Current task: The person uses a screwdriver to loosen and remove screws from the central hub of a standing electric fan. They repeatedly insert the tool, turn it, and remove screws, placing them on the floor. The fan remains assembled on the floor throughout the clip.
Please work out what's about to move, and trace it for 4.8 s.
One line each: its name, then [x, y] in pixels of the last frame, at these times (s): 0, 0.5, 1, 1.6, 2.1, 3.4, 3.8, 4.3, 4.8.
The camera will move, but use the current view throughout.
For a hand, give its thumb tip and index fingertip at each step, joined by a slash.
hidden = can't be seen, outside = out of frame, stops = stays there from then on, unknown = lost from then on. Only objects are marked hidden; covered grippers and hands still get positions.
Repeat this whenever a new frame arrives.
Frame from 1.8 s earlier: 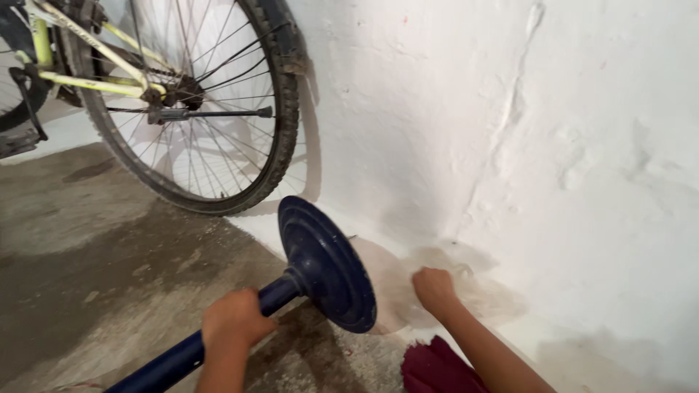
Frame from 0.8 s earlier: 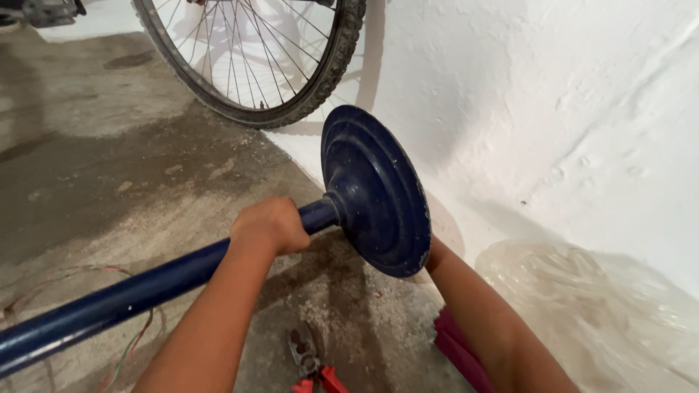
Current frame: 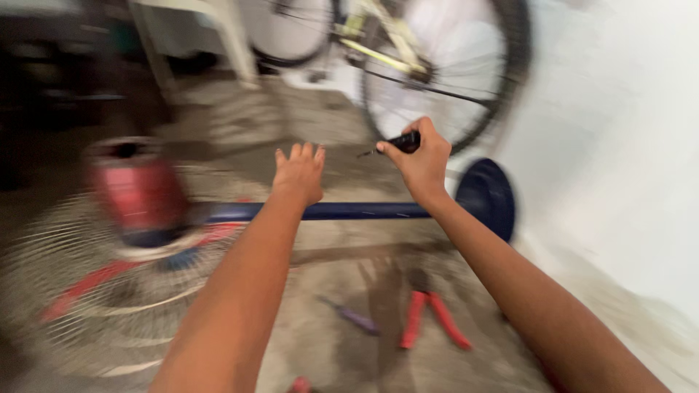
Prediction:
black-handled screwdriver: [395, 144] [201, 258] [148, 271] [138, 286] [139, 282] [142, 276] [134, 292] [133, 264] [140, 262]
left hand: [312, 184]/[321, 144] [46, 271]/[37, 219] [120, 299]/[73, 259] [126, 303]/[90, 258] [125, 301]/[91, 256] [127, 301]/[92, 257] [123, 303]/[95, 257] [130, 303]/[95, 259] [129, 302]/[96, 258]
right hand: [383, 144]/[410, 137] [194, 252]/[198, 253] [138, 276]/[149, 277] [132, 295]/[135, 266] [130, 288]/[137, 264] [128, 285]/[136, 264] [124, 266]/[118, 278] [119, 270]/[126, 286] [130, 274]/[140, 282]

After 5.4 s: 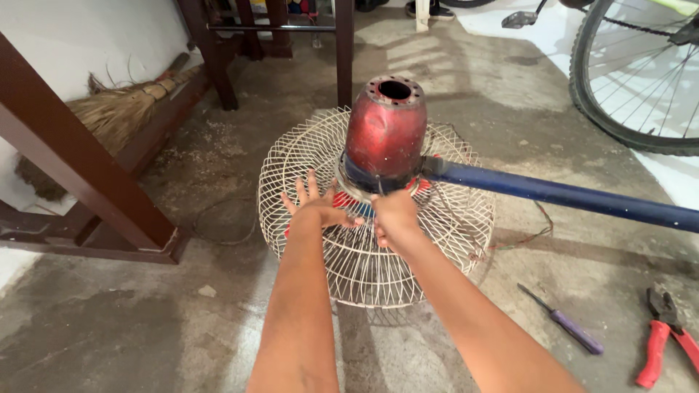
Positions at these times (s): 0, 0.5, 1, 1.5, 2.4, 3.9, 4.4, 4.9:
black-handled screwdriver: [382, 194] [385, 196] [386, 208] [387, 220] [383, 221] [385, 197] [384, 199] [382, 213]
right hand: [374, 201]/[374, 213] [384, 208]/[395, 202] [380, 208]/[375, 214] [383, 206]/[376, 208] [378, 199]/[374, 214] [376, 203]/[381, 207] [380, 204]/[384, 211] [371, 219]/[389, 213]

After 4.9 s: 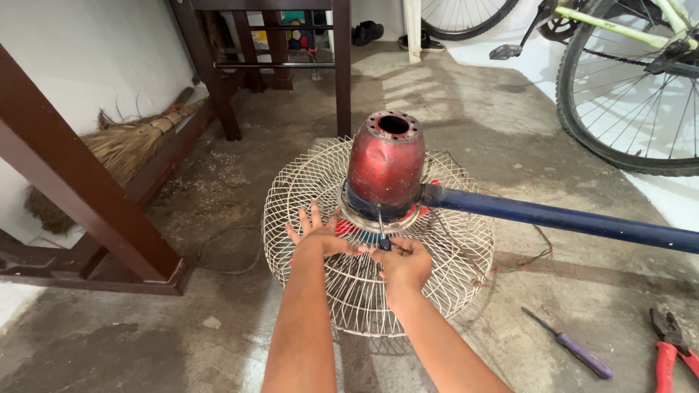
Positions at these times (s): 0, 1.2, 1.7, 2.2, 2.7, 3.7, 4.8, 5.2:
black-handled screwdriver: [384, 241] [391, 237] [390, 248] [389, 244] [389, 243] [390, 234] [419, 240] [433, 237]
left hand: [365, 256]/[336, 207] [366, 207]/[372, 202] [370, 207]/[374, 203] [370, 206]/[375, 204] [371, 205]/[375, 203] [371, 205]/[375, 203] [378, 198]/[380, 205] [382, 203]/[375, 208]
right hand: [374, 248]/[391, 241] [385, 241]/[386, 252] [388, 236]/[383, 245] [387, 233]/[383, 239] [387, 234]/[384, 240] [385, 236]/[397, 231] [417, 250]/[424, 237] [434, 246]/[441, 235]

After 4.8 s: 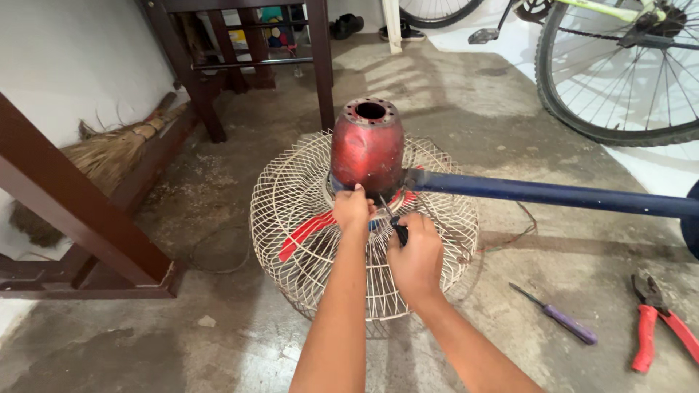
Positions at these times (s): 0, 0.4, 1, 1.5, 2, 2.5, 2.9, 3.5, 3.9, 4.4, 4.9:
black-handled screwdriver: [398, 225] [411, 221] [422, 223] [442, 229] [564, 289] [595, 298] [581, 196] [473, 84] [469, 94] [411, 111] [397, 88]
left hand: [360, 189]/[363, 195] [363, 193]/[357, 198] [353, 188]/[355, 202] [373, 207]/[379, 211] [525, 294]/[520, 293] [507, 309]/[500, 296] [514, 194]/[500, 177] [343, 115]/[333, 108] [343, 115]/[351, 133] [349, 116]/[359, 130] [341, 146]/[343, 159]
right hand: [397, 235]/[402, 222] [413, 230]/[418, 218] [419, 230]/[427, 218] [436, 229]/[448, 223] [559, 289]/[575, 292] [589, 302]/[603, 299] [572, 194]/[584, 192] [497, 79]/[499, 86] [480, 78]/[473, 89] [406, 102]/[408, 106] [391, 73]/[393, 82]

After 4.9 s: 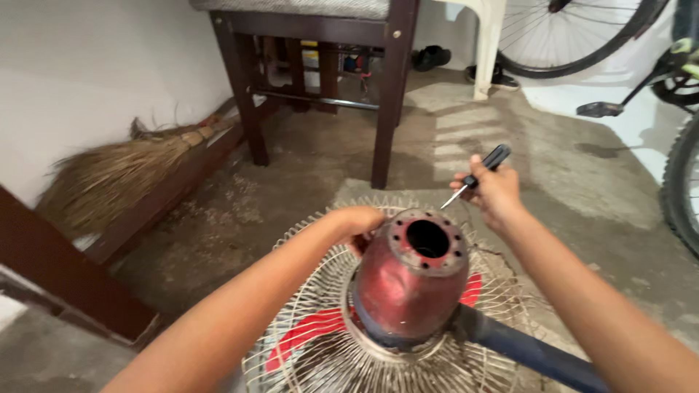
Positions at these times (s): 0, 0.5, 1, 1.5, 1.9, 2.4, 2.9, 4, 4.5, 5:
black-handled screwdriver: [478, 175] [494, 168] [453, 161] [522, 176] [460, 177] [369, 137] [317, 176] [331, 187] [390, 167] [641, 307]
left hand: [386, 225]/[385, 239] [377, 228]/[369, 236] [369, 242]/[372, 241] [357, 239]/[368, 241] [341, 264]/[352, 253] [356, 219]/[322, 155] [337, 189]/[299, 154] [348, 193]/[310, 167] [387, 176]/[395, 159] [659, 391]/[674, 389]
right hand: [475, 156]/[474, 165] [494, 146]/[493, 157] [454, 139]/[455, 149] [505, 194]/[519, 179] [447, 190]/[458, 178] [362, 160]/[370, 148] [369, 185]/[393, 175] [390, 179]/[407, 203] [406, 185]/[436, 150] [644, 376]/[663, 364]

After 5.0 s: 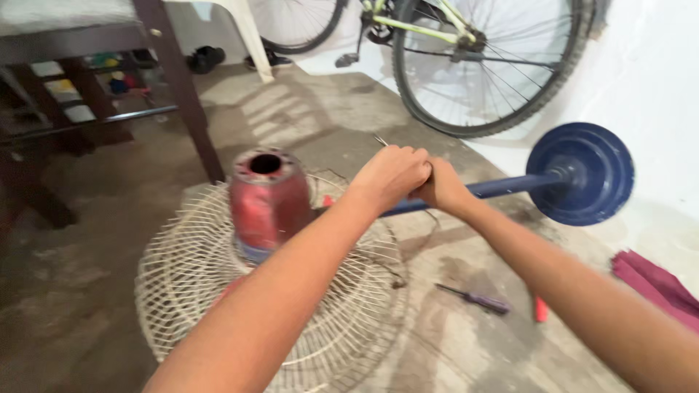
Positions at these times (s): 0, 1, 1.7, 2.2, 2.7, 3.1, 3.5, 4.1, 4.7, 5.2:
black-handled screwdriver: [393, 150] [483, 305] [460, 290] [343, 241] [317, 248] [310, 250] [304, 250] [296, 259] [309, 244] [321, 242]
left hand: [409, 179]/[414, 174] [383, 282]/[388, 272] [261, 324]/[269, 297] [215, 278]/[216, 257] [268, 256]/[265, 256] [266, 257]/[263, 256] [266, 259]/[263, 257] [262, 258]/[260, 255] [277, 248]/[278, 242] [276, 249]/[278, 245]
right hand: [410, 183]/[414, 172] [493, 309]/[492, 304] [457, 300]/[468, 301] [317, 245]/[323, 243] [285, 249]/[297, 246] [279, 248]/[294, 246] [275, 246]/[290, 247] [279, 241]/[290, 246] [280, 245]/[296, 247] [287, 245]/[306, 245]

